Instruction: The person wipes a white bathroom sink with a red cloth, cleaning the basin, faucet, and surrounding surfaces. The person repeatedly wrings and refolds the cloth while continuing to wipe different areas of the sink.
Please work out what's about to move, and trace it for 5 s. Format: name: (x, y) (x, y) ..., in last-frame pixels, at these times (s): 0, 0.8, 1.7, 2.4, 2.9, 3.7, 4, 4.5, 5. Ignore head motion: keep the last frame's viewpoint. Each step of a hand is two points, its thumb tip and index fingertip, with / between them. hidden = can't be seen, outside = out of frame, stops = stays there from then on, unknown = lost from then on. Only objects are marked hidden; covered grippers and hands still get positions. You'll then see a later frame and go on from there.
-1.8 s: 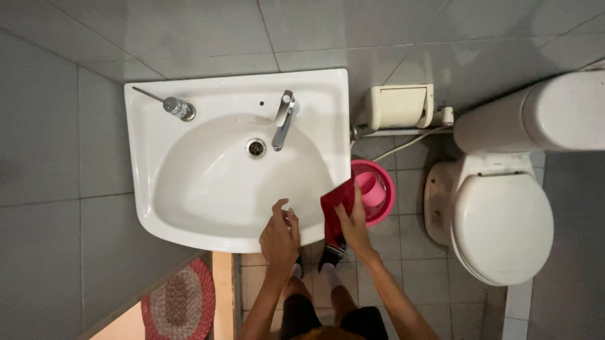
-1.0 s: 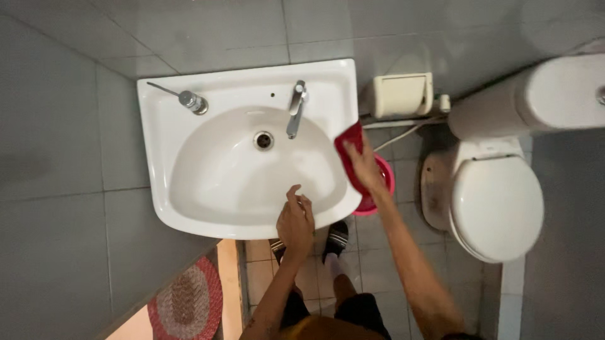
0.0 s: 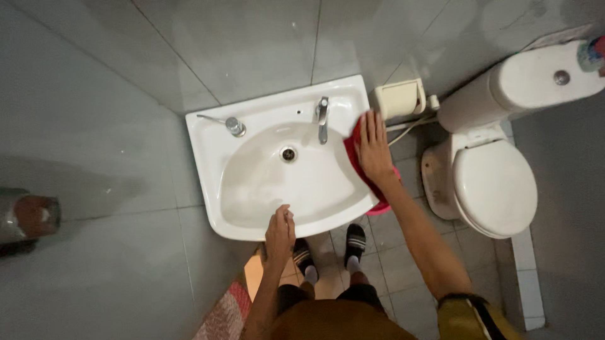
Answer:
red cloth: (361, 154) (361, 199) (357, 138) (353, 125) (361, 153) (361, 147) (351, 106) (350, 118) (350, 108)
left hand: (289, 215)/(287, 206) (291, 209)/(284, 202) (294, 201)/(287, 195) (297, 199)/(288, 195) (299, 199)/(288, 193) (293, 201)/(283, 190) (297, 200)/(283, 191) stops
right hand: (355, 142)/(364, 115) (339, 214)/(343, 201) (353, 134)/(355, 109) (346, 116)/(351, 92) (355, 144)/(354, 122) (356, 162)/(352, 137) (344, 123)/(345, 97) (342, 144)/(330, 124) (337, 124)/(334, 100)

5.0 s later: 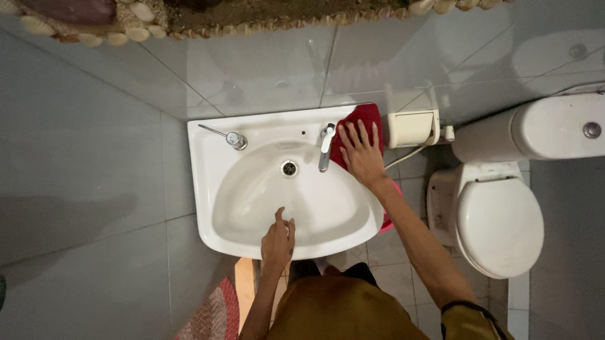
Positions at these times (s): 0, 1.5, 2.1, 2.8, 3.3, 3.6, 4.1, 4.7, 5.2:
red cloth: (357, 135) (363, 147) (363, 154) (363, 162) (361, 131) (361, 129) (363, 165) (361, 129) (368, 177)
right hand: (341, 150)/(341, 125) (356, 151)/(357, 129) (363, 149)/(369, 125) (354, 163)/(362, 140) (346, 139)/(350, 113) (344, 144)/(342, 120) (357, 171)/(363, 148) (355, 129)/(363, 105) (371, 179)/(376, 152)

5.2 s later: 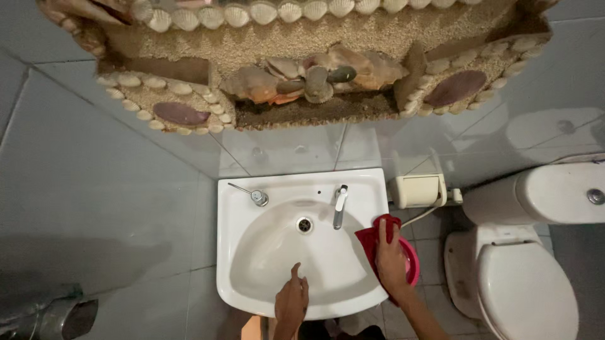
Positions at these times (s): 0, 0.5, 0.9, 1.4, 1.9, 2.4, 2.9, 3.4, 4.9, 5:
red cloth: (378, 241) (373, 199) (380, 259) (371, 233) (374, 237) (368, 290) (356, 299) (342, 298) (367, 301) (358, 310)
left hand: (304, 283)/(295, 268) (303, 283)/(295, 267) (307, 286)/(301, 271) (309, 290)/(303, 275) (309, 290)/(303, 275) (316, 283)/(325, 285) (349, 297)/(343, 287) (334, 297)/(323, 279) (362, 307)/(366, 285) (346, 315)/(360, 296)
right hand: (381, 243)/(384, 218) (372, 197)/(389, 181) (367, 272)/(368, 250) (365, 245)/(353, 228) (366, 266)/(363, 248) (332, 293)/(336, 286) (372, 280)/(371, 273) (385, 292)/(384, 281) (414, 271)/(395, 255) (413, 270)/(394, 255)

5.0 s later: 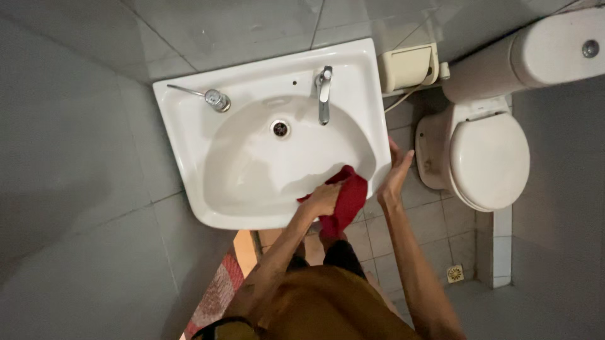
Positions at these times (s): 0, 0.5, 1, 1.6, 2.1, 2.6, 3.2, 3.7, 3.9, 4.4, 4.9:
red cloth: (344, 198) (358, 185) (302, 204) (353, 185) (309, 206) (278, 208) (334, 187) (344, 175) (327, 173) (262, 165) (278, 156)
left hand: (333, 205)/(346, 186) (365, 190)/(358, 172) (313, 212)/(310, 201) (358, 193)/(353, 184) (318, 213)/(312, 208) (289, 215)/(285, 213) (335, 199)/(336, 181) (271, 180)/(248, 139) (307, 219)/(273, 137) (247, 165)/(251, 129) (267, 167)/(281, 101)
right hand: (412, 151)/(387, 139) (420, 149)/(384, 136) (406, 144)/(384, 135) (406, 140)/(379, 140) (399, 144)/(377, 140) (400, 146)/(380, 140) (335, 228)/(357, 176) (354, 192)/(345, 155) (344, 193)/(320, 153) (334, 197)/(325, 117) (265, 191)/(268, 145)

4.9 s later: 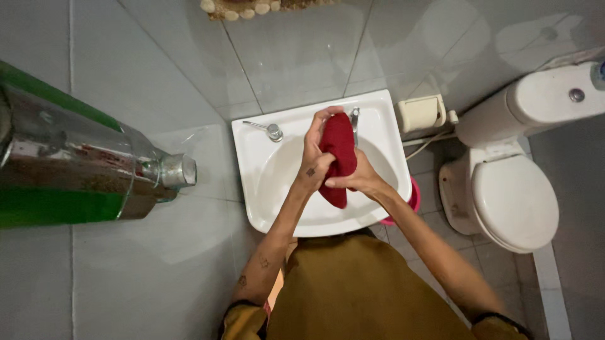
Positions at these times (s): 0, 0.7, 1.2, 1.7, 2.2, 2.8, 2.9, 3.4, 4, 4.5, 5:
red cloth: (337, 156) (335, 181) (354, 158) (361, 159) (330, 137) (324, 132) (327, 133) (331, 151) (332, 138) (324, 124) (329, 105)
left hand: (333, 158)/(345, 112) (313, 167)/(359, 157) (354, 151)/(368, 157) (380, 174)/(383, 173) (316, 135)/(318, 130) (313, 122)/(314, 117) (314, 135)/(314, 122) (315, 152)/(343, 145) (337, 153)/(328, 150) (312, 113)/(313, 107) (324, 87)/(316, 91)
right hand: (326, 186)/(326, 156) (336, 148)/(323, 144) (349, 141)/(336, 130) (344, 131)/(345, 127) (332, 140)/(334, 138) (321, 149)/(325, 145) (328, 146)/(328, 137) (330, 126)/(334, 123) (348, 133)/(340, 124) (320, 140)/(326, 140) (321, 126)/(328, 123)

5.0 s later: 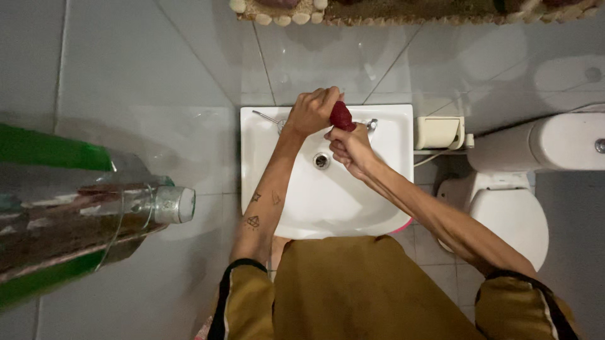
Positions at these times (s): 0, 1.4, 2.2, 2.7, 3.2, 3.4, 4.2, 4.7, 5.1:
red cloth: (341, 116) (340, 152) (342, 210) (360, 201) (371, 205) (368, 210) (371, 185) (370, 170) (361, 167)
left hand: (340, 95)/(331, 98) (329, 144)/(330, 129) (338, 192)/(342, 175) (350, 187)/(351, 195) (366, 197)/(362, 193) (356, 190)/(352, 185) (355, 194)/(348, 188) (365, 150)/(362, 137) (362, 140)/(361, 135)
right hand: (329, 137)/(337, 137) (331, 169)/(336, 168) (352, 189)/(356, 195) (375, 205)/(385, 207) (393, 201)/(384, 189) (386, 195)/(389, 198) (397, 189)/(387, 186) (383, 152)/(391, 148) (373, 140)/(373, 144)

